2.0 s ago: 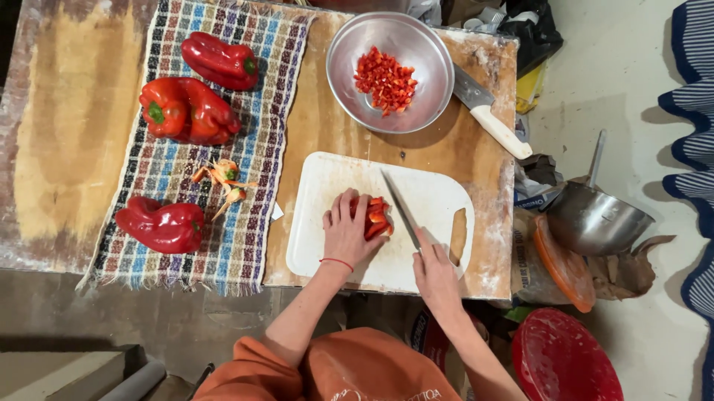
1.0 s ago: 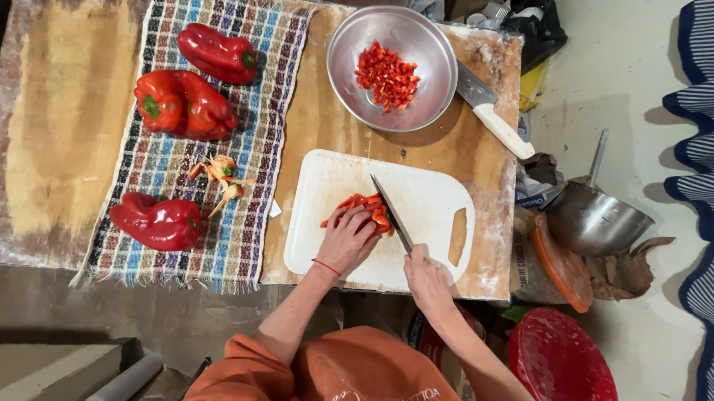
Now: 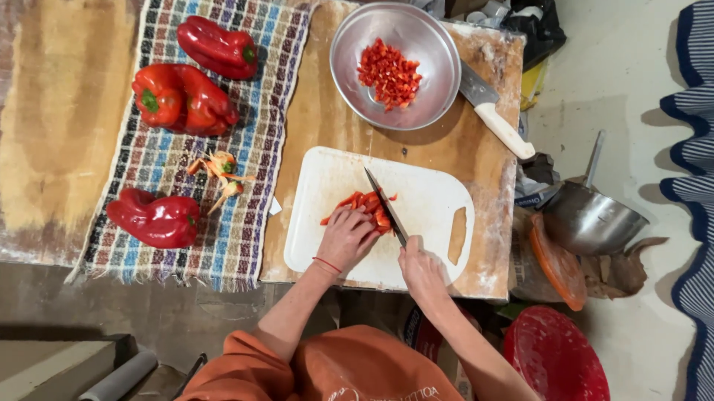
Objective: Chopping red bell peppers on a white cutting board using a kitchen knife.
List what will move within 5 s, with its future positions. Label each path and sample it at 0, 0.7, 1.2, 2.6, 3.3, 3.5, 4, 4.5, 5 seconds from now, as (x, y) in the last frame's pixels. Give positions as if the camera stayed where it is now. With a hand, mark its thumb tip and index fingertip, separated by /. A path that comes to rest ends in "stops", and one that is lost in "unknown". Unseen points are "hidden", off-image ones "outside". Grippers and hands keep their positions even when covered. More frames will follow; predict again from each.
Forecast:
small dark-bladed kitchen knife: (390, 214) (386, 206) (387, 216) (375, 203) (372, 206) (368, 200) (374, 213) (371, 214) (364, 210)
left hand: (376, 234)/(370, 228) (373, 233)/(368, 226) (373, 237)/(370, 230) (375, 238)/(373, 223) (373, 235)/(347, 198) (373, 235)/(348, 198) (373, 235)/(349, 199) (372, 238)/(341, 197) (365, 237)/(342, 202)
right hand: (402, 250)/(414, 251) (399, 242)/(409, 239) (401, 253)/(412, 252) (391, 240)/(404, 238) (388, 243)/(399, 242) (384, 237)/(394, 233) (392, 249)/(403, 247) (390, 252)/(402, 247) (383, 243)/(392, 239)

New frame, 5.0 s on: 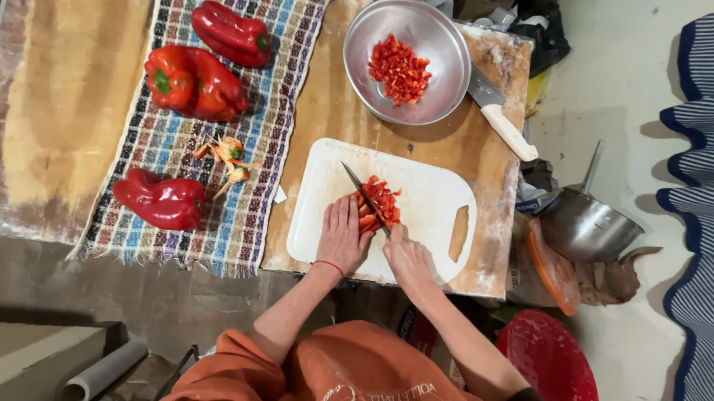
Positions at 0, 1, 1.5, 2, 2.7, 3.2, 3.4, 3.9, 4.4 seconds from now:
small dark-bladed kitchen knife: (371, 206) (382, 198) (388, 197) (390, 198) (387, 204) (393, 194) (391, 197) (394, 207) (402, 206)
right hand: (388, 239)/(398, 236) (402, 234)/(412, 227) (408, 233)/(418, 229) (407, 234)/(417, 227) (404, 241)/(416, 235) (412, 230)/(423, 226) (409, 230)/(420, 229) (415, 241)/(425, 240) (430, 235)/(441, 232)

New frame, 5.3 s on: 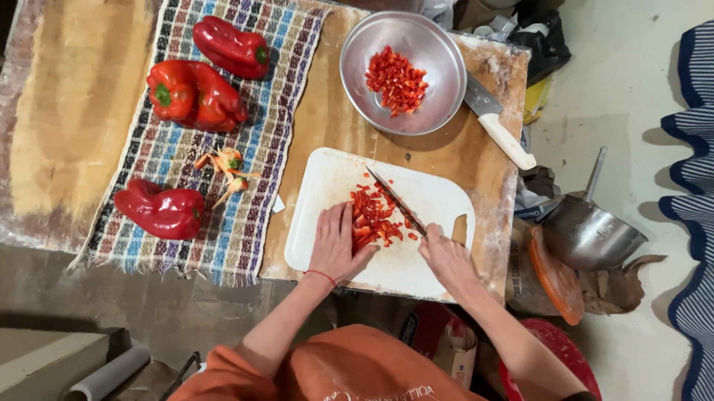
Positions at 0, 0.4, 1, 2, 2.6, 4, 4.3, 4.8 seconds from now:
small dark-bladed kitchen knife: (402, 207) (410, 204) (405, 214) (400, 212) (374, 221) (367, 221) stops
bunch of cut red pepper strips: (371, 217) (358, 218) (356, 216) (363, 214) stops
left hand: (375, 245)/(346, 204) (403, 230)/(404, 220) (398, 222)/(388, 215) (378, 216)/(375, 211) (362, 246)/(339, 196) (363, 242)/(341, 210) stops
right hand: (428, 241)/(433, 242) (416, 243)/(426, 240) (421, 251)/(433, 250) (415, 250)/(425, 247) (389, 261)/(398, 254) (383, 259)/(398, 260) (380, 252)/(395, 253) (385, 259)/(399, 258)

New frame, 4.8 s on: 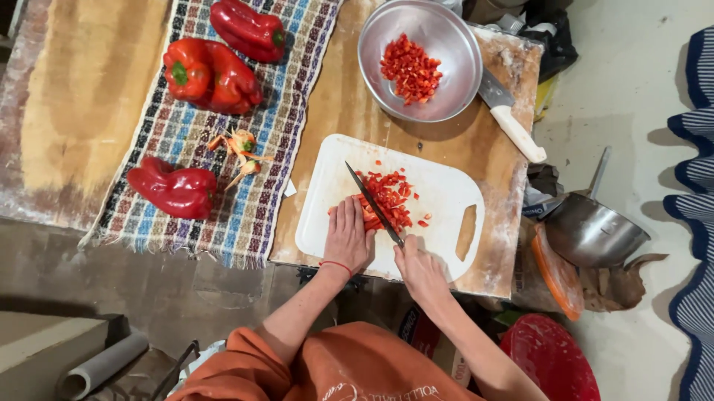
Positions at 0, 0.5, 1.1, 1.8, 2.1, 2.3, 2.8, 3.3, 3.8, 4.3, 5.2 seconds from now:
small dark-bladed kitchen knife: (378, 211) (369, 204) (376, 214) (374, 217) (372, 215) (367, 206) (371, 221) (366, 209) (378, 218) (369, 220) (365, 218)
left hand: (374, 231)/(354, 200) (371, 232)/(352, 200) (372, 240)/(348, 204) (374, 243)/(364, 214) (373, 240)/(367, 218) (373, 239)/(367, 217) (367, 245)/(364, 226) (366, 245)/(365, 225) (366, 239)/(363, 224) stops
right hand: (396, 249)/(410, 248) (386, 240)/(399, 237) (394, 251)/(407, 250) (392, 255)/(407, 254) (388, 253)/(401, 249) (382, 244)/(396, 242) (390, 256)/(403, 255) (382, 245)/(394, 237) (396, 254)/(411, 254) (389, 256)/(402, 253) (387, 253)/(401, 253)

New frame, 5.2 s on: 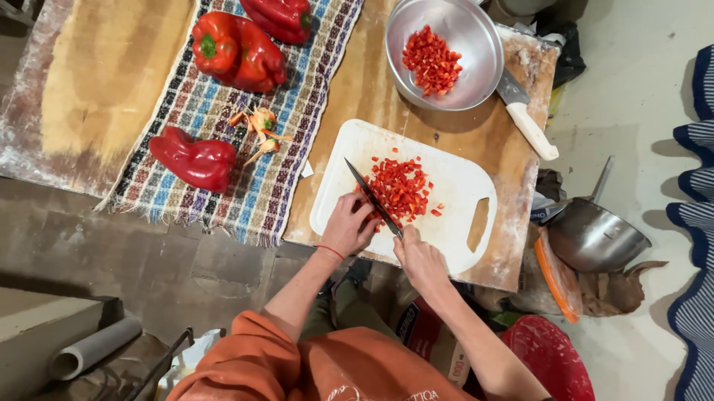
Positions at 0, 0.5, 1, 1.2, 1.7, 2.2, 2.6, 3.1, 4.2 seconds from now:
small dark-bladed kitchen knife: (377, 204) (370, 195) (379, 198) (380, 201) (387, 207) (393, 204) (391, 203) (393, 204) (376, 203)
left hand: (376, 222)/(372, 206) (375, 221)/(372, 206) (389, 231)/(374, 205) (383, 221)/(374, 204) (376, 213)/(373, 202) (369, 226)/(356, 199) (369, 229)/(356, 222) (373, 233)/(364, 225) (380, 226)/(360, 196)
right hand: (397, 239)/(410, 240) (387, 229)/(401, 229) (396, 232)/(409, 234) (398, 234)/(409, 238) (404, 242)/(418, 244) (408, 239)/(421, 240) (407, 241)/(420, 242) (407, 241)/(421, 242) (397, 235)/(410, 234)

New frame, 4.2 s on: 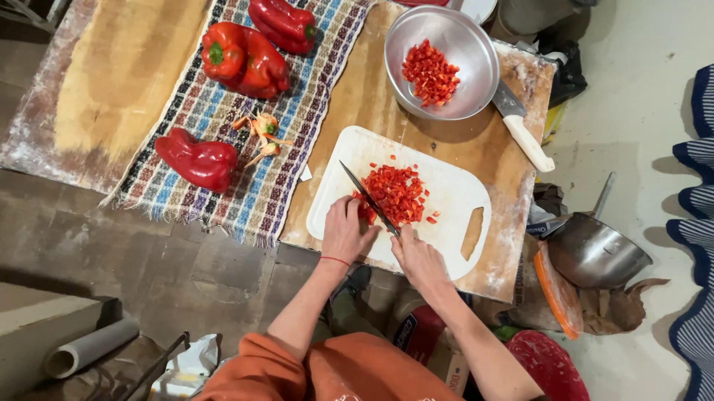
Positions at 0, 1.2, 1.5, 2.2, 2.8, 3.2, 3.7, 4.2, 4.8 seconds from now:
left hand: (377, 228)/(358, 199) (368, 219)/(362, 208) (370, 220)/(361, 209) (367, 218)/(360, 209) (371, 223)/(359, 203) (366, 218)/(362, 210) (364, 220)/(361, 212) (364, 219)/(360, 211) (366, 224)/(357, 208)
right hand: (393, 238)/(407, 237) (383, 232)/(396, 229) (387, 235)/(400, 231) (386, 241)/(400, 239) (394, 239)/(407, 239) (388, 240)/(401, 240) (383, 236)/(395, 238) (383, 240)/(396, 240) (380, 230)/(393, 231)

